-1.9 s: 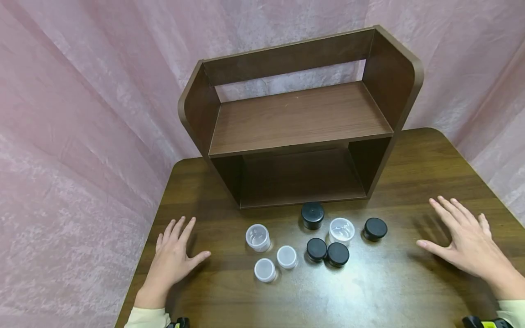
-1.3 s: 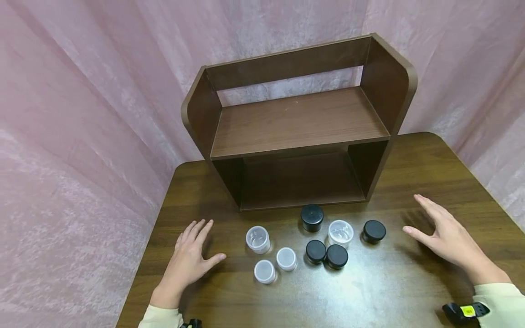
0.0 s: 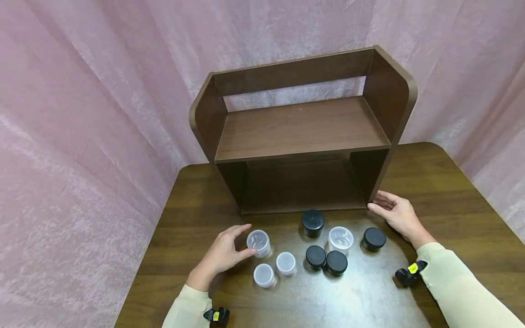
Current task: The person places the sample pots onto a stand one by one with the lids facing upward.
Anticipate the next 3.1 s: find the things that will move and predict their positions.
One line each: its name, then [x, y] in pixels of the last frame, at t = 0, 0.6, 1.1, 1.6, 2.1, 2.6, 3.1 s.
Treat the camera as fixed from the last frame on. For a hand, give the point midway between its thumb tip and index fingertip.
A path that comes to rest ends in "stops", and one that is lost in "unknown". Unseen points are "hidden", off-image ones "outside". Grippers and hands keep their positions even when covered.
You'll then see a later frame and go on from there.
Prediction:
large clear plastic pot: [259, 244] [259, 244] [259, 240] [258, 227] [266, 210] [292, 189] [320, 165]
left hand: [251, 237] [255, 241] [254, 237] [254, 225] [262, 207] [288, 185] [315, 159]

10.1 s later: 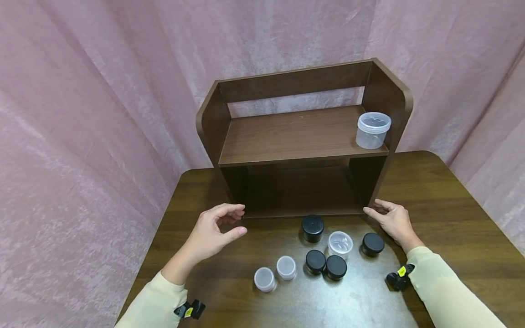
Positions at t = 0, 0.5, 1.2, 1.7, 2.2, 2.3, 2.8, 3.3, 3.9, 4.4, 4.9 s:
small clear plastic pot: [265, 280] [265, 280] [265, 280] [265, 279] [265, 279] [265, 279] [264, 279] [263, 276] [260, 266] [260, 257] [280, 238]
left hand: [244, 219] [250, 242] [261, 268] [263, 275] [263, 276] [263, 277] [263, 277] [262, 274] [258, 263] [259, 254] [279, 234]

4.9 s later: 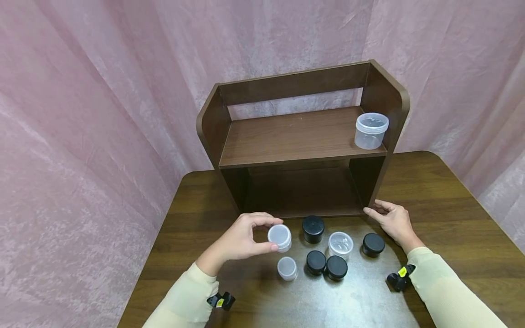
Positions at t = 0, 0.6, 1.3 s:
small clear plastic pot: [280, 238] [331, 193] [359, 150]
left hand: [279, 235] [329, 188] [359, 143]

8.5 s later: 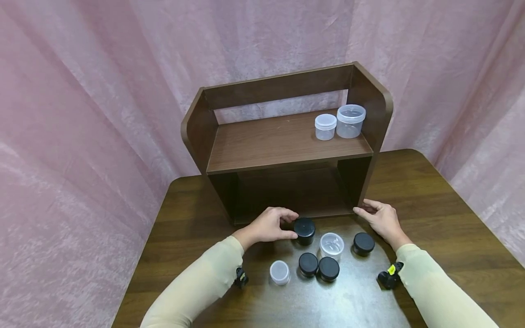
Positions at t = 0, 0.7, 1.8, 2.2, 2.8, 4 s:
large black plastic pot: [304, 231] [304, 231] [304, 231] [303, 228] [307, 217] [337, 163]
left hand: [295, 226] [299, 228] [300, 228] [299, 224] [301, 213] [330, 159]

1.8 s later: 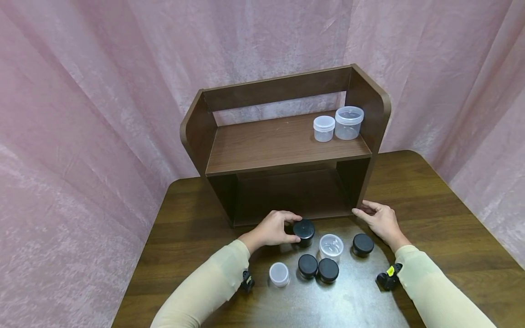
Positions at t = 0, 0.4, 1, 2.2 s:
large black plastic pot: [304, 232] [303, 229] [306, 218] [336, 164]
left hand: [299, 229] [298, 225] [300, 215] [328, 160]

